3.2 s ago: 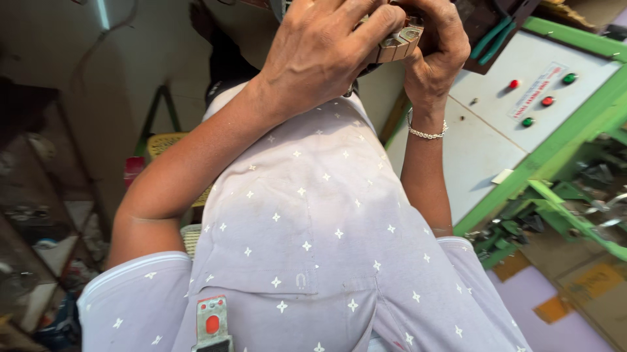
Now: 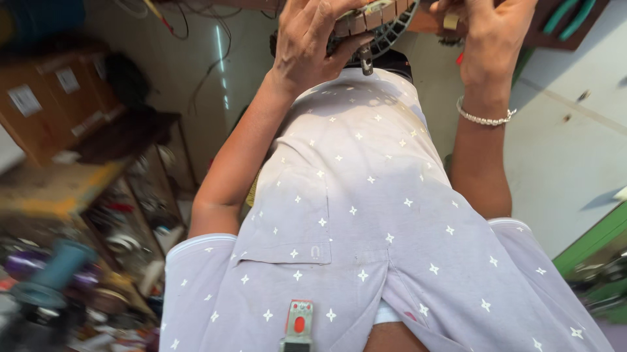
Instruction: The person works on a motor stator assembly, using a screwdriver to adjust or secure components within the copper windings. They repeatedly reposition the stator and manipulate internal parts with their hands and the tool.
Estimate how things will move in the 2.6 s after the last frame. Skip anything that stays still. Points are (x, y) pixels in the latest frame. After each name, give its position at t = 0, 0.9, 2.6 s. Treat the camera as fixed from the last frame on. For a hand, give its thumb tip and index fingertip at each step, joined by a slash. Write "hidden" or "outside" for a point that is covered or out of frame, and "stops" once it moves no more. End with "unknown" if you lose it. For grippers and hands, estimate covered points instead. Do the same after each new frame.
round motor stator with copper windings and shaft: (364, 10) (413, 10) outside
left hand: (360, 33)/(348, 2) (400, 3)/outside outside
right hand: outside (450, 26)/(430, 24) (452, 12)/(442, 1)

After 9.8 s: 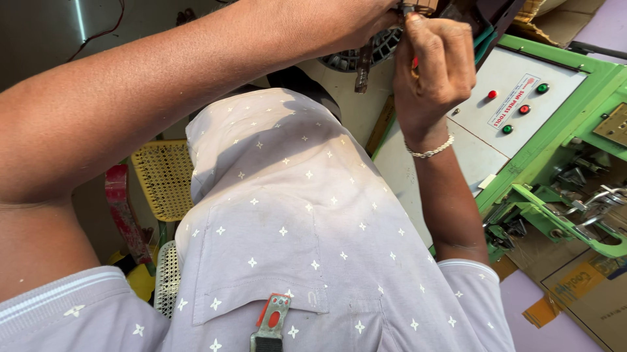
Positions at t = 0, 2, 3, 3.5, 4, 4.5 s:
round motor stator with copper windings and shaft: (397, 8) (397, 42) (387, 49) (382, 49) (379, 49) (378, 52)
left hand: (383, 22)/(383, 12) (374, 81)/(413, 12) (378, 70)/(387, 43) (379, 70)/(384, 39) (371, 68)/(376, 38) (364, 69)/(372, 36)
right hand: (409, 24)/(410, 19) (395, 82)/(437, 58) (385, 75)/(402, 40) (379, 74)/(396, 39) (380, 73)/(395, 37) (380, 80)/(395, 37)

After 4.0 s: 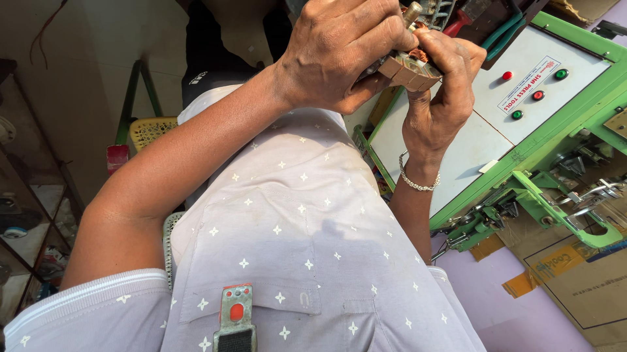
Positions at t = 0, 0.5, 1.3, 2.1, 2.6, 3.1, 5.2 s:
round motor stator with copper windings and shaft: (402, 54) (400, 58) (406, 50) (417, 47) (396, 58) (379, 58) hidden
green-handled screwdriver: hidden hidden hidden hidden (548, 89) (470, 118) (426, 162)
left hand: (390, 73)/(400, 44) (382, 73)/(396, 42) (390, 72)/(402, 34) (394, 76)/(408, 41) (367, 86)/(383, 62) (355, 81)/(368, 59) unknown
right hand: (400, 82)/(419, 39) (400, 90)/(420, 40) (427, 54)/(436, 40) unknown

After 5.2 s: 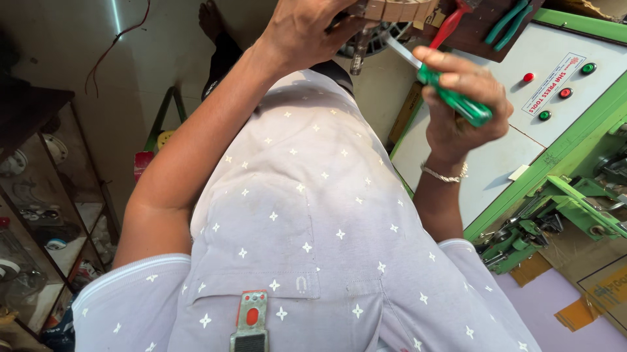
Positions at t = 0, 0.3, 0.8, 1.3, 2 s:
green-handled screwdriver: (439, 83) (442, 83) (450, 80) (447, 70) (444, 76)
right hand: (424, 91)/(450, 76) (426, 85)/(451, 73) (437, 86)/(465, 71) (430, 68)/(456, 51) (412, 69)/(424, 53)

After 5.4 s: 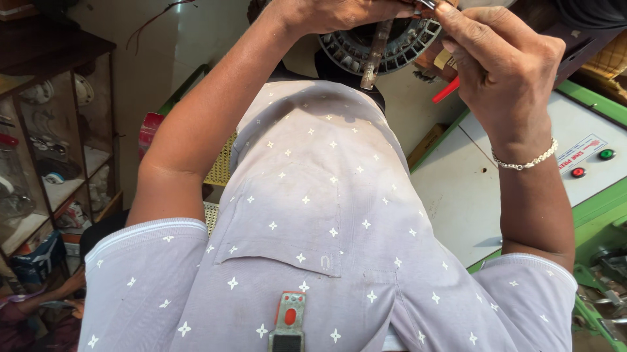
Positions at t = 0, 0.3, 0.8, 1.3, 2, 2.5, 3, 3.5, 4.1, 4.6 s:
round motor stator with copper windings and shaft: hidden (415, 7) (417, 5) (428, 25) (448, 50) (450, 55) (449, 55) (451, 57) (457, 61) (457, 55)
green-handled screwdriver: hidden hidden hidden (439, 88) (435, 114) (440, 112) (435, 104) (435, 111) (443, 103) (443, 98)
right hand: (454, 37)/(446, 16) (449, 42)/(444, 18) (469, 45)/(455, 19) (438, 91)/(440, 70) (426, 111)/(438, 93) (431, 108)/(447, 90) (429, 108)/(448, 89) (437, 114)/(443, 88) (449, 104)/(436, 89) (444, 104)/(435, 82)

